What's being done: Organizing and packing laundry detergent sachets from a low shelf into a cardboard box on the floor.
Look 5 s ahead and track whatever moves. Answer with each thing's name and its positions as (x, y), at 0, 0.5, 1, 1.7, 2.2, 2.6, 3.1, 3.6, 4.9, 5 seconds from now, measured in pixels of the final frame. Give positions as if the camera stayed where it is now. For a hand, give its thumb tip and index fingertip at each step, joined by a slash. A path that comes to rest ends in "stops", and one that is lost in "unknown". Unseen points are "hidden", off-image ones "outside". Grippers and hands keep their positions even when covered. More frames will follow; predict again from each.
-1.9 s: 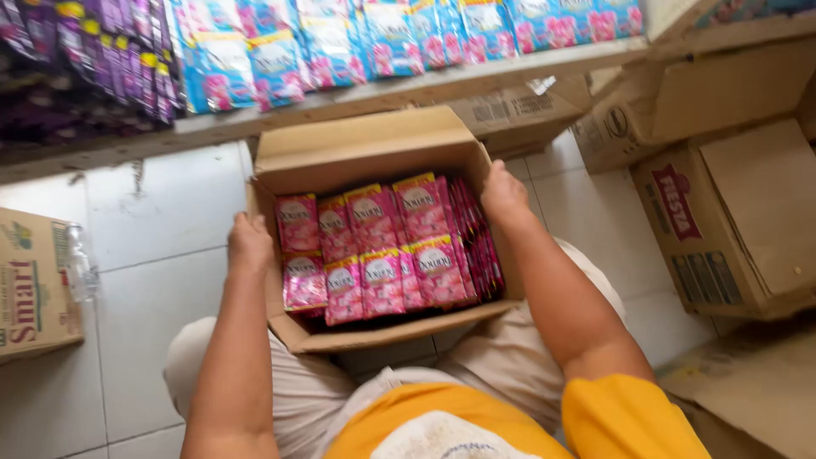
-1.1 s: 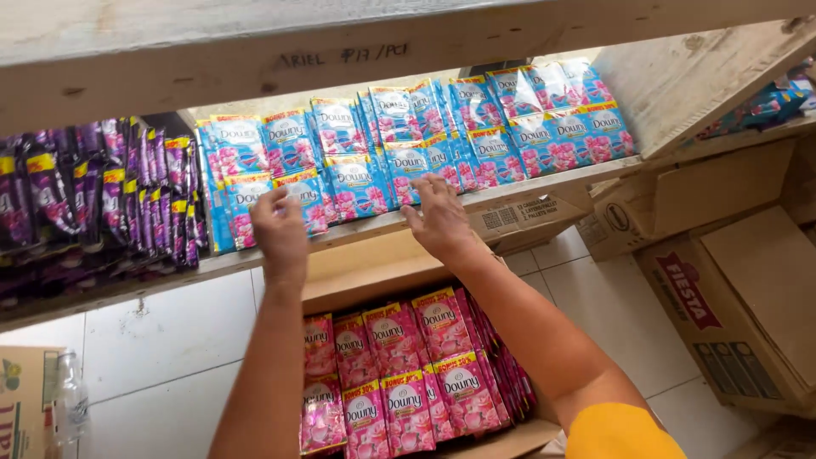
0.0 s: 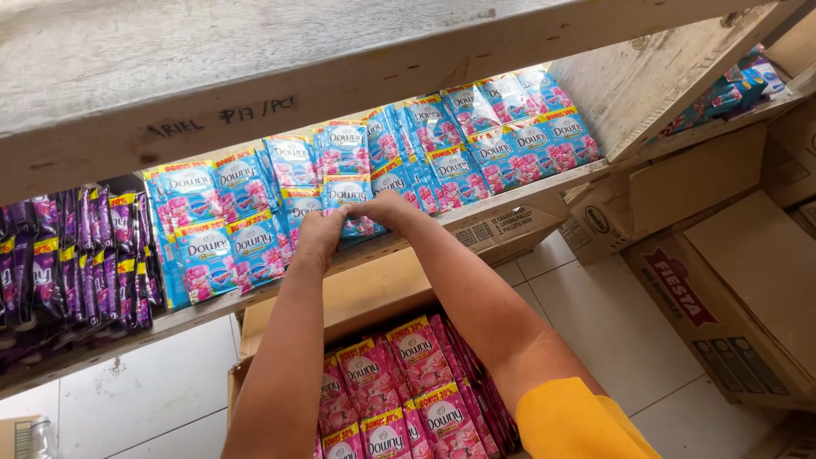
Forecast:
bunch of blue Downy sachets: (345, 176) (345, 180) (408, 202) (551, 103) (559, 100) (544, 99) stops
bunch of blue Downy sachets: (394, 161) (394, 161) (394, 161) (394, 161) (394, 161) (394, 161) (394, 161) (368, 151) (425, 122) (444, 112)
left hand: (345, 208)/(338, 219) (345, 214)/(327, 219) (373, 178)/(383, 169) (538, 141)/(521, 119) (529, 121)/(512, 107) (478, 158)/(474, 139) (333, 181)/(325, 180) (359, 183)/(355, 186) (398, 97)/(403, 89) (430, 80)/(427, 72)
right hand: (345, 210)/(364, 213) (362, 202)/(365, 192) (435, 219)/(427, 177) (553, 139)/(570, 108) (533, 146)/(541, 121) (530, 140)/(541, 109) (409, 186)/(419, 166) (379, 191)/(405, 165) (475, 163)/(478, 125) (490, 155)/(501, 124)

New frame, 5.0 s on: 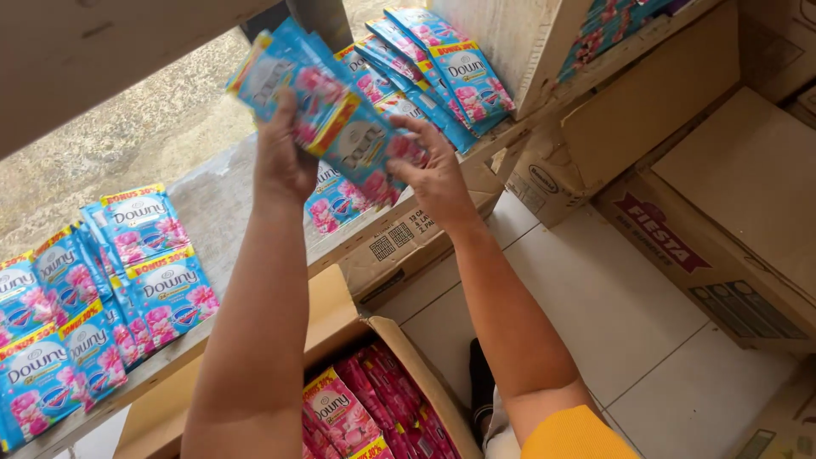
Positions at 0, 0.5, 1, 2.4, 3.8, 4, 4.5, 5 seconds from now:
bunch of blue Downy sachets: (325, 117) (397, 91) (390, 81) stops
bunch of blue Downy sachets: (153, 265) (153, 265) (153, 265) (142, 255) (187, 227) (189, 223) (206, 196) (249, 187)
left hand: (285, 88)/(289, 73) (402, 106)/(360, 65) (446, 124)/(401, 73) (171, 292)/(127, 292) (172, 252)/(137, 263) (184, 240)/(168, 248) (211, 190)/(206, 197) (233, 180)/(219, 174)
right hand: (388, 164)/(391, 121) (435, 141)/(461, 119) (476, 114)/(483, 101) (200, 310)/(182, 269) (225, 282)/(228, 255) (228, 278)/(232, 249) (236, 259)/(242, 228) (287, 170)/(279, 162)

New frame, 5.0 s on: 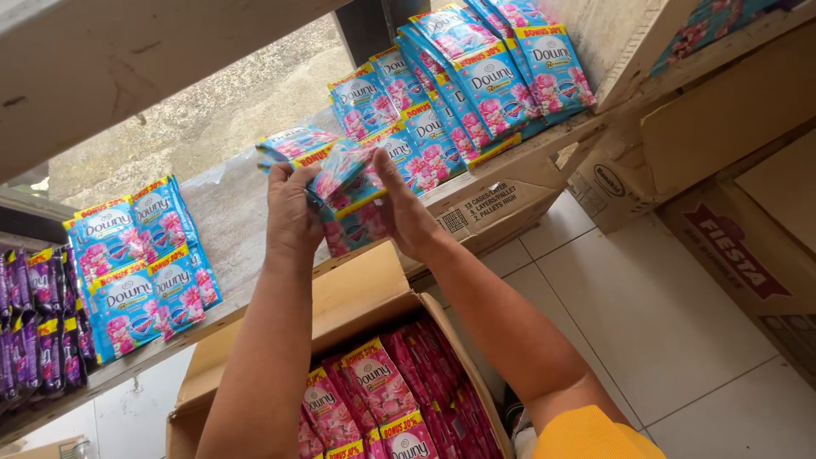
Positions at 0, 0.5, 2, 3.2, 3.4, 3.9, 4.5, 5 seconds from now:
bunch of blue Downy sachets: (329, 172) (395, 112) (347, 138) stops
bunch of blue Downy sachets: (170, 255) (170, 255) (133, 271) (275, 206) (285, 215) (313, 151) (386, 114) (394, 98)
left hand: (314, 164)/(302, 158) (393, 129)/(368, 105) (206, 300)/(131, 278) (281, 234)/(279, 235) (232, 219)/(269, 223) (268, 119)/(290, 104) (393, 140)/(352, 117) (325, 140)/(325, 126)
right hand: (375, 158)/(360, 149) (421, 174)/(419, 137) (262, 300)/(244, 271) (291, 230)/(306, 197) (314, 241)/(318, 197) (381, 192)/(382, 149) (406, 194)/(418, 147) (393, 199)/(406, 149)

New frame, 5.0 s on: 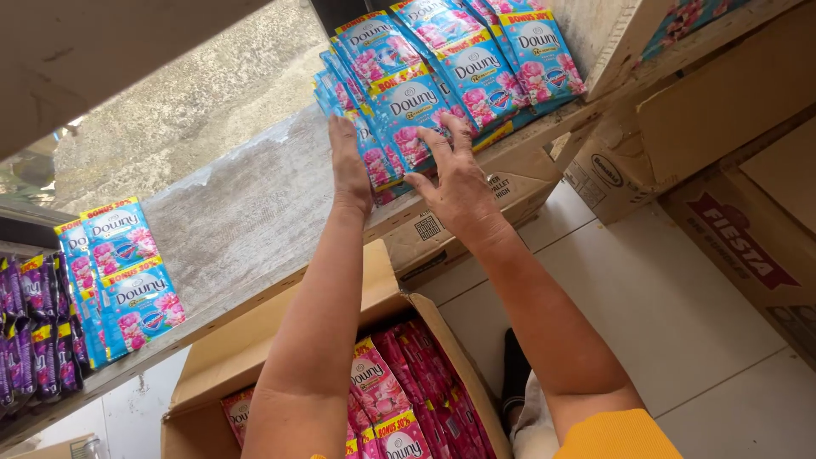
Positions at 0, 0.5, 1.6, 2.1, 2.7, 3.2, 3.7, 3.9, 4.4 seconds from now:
bunch of blue Downy sachets: (121, 278) (121, 278) (167, 253) (192, 236) (285, 168) (458, 10) (493, 15) (494, 22) (494, 22)
left hand: (337, 122)/(337, 109) (348, 195)/(335, 174) (211, 269)/(152, 269) (211, 251)/(188, 253) (279, 162)/(245, 140) (461, 30)/outside (473, 117)/(449, 50) (482, 114)/(451, 51) (458, 117)/(469, 83)
right hand: (405, 180)/(418, 128) (355, 214)/(344, 185) (288, 282)/(277, 252) (255, 255)/(247, 221) (323, 169)/(337, 135) (480, 80)/(531, 16) (488, 72)/(513, 32) (472, 79)/(493, 51) (479, 78)/(488, 58)

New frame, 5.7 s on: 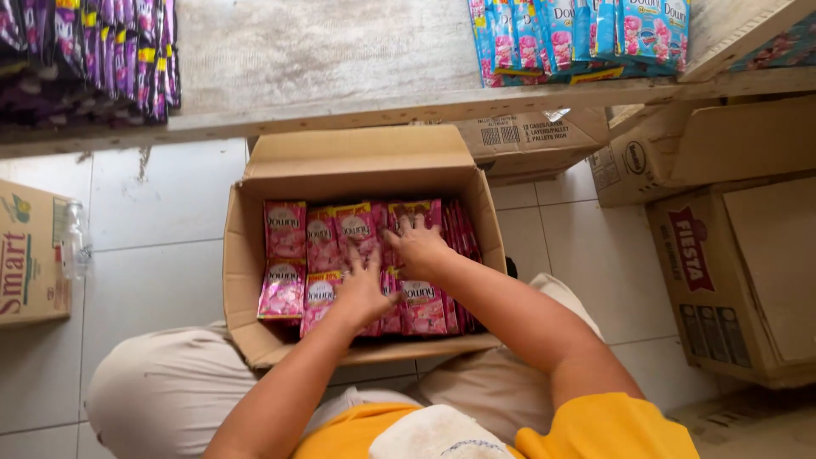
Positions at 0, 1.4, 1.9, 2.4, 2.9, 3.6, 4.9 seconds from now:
strip of pink Downy sachets: (362, 265) (382, 257) (394, 271) (413, 252) (338, 195) (214, 192) (213, 207)
left hand: (407, 289)/(372, 240) (382, 237)/(401, 255) (392, 259)/(397, 247) (393, 250)/(389, 255) (290, 184)/(299, 179) (195, 177)/(201, 140) (211, 151)/(180, 115)
right hand: (404, 277)/(383, 229) (377, 319)/(396, 306) (444, 259)/(453, 251) (432, 251)/(462, 210) (437, 255)/(440, 232) (338, 245)/(349, 231) (356, 295)/(374, 271)

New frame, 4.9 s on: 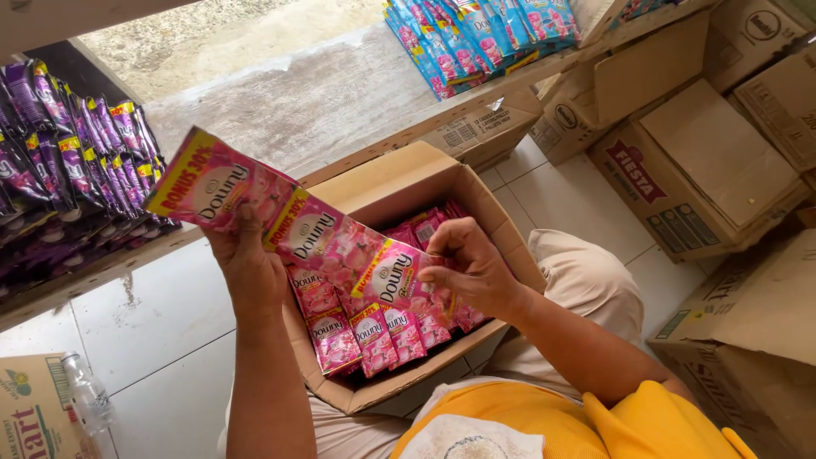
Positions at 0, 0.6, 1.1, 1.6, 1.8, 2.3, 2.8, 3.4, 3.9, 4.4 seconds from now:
strip of pink Downy sachets: (312, 236) (343, 221) (326, 226) (324, 245) (345, 239) (344, 228) (280, 222) (237, 247) (268, 243) (309, 244)
left hand: (247, 211)/(205, 190) (339, 230)/(333, 203) (292, 216)/(266, 195) (240, 216)/(200, 198) (274, 221)/(257, 201) (286, 237)/(332, 203) (277, 231)/(267, 212) (162, 248)/(167, 213) (157, 231)/(124, 224) (297, 231)/(299, 214)
right hand: (428, 278)/(437, 251) (346, 186)/(356, 170) (422, 272)/(416, 262) (488, 293)/(483, 276) (485, 285)/(476, 258) (331, 189)/(327, 149) (360, 218)/(343, 181) (412, 245)/(392, 224) (459, 279)/(452, 269) (336, 248)/(333, 195)

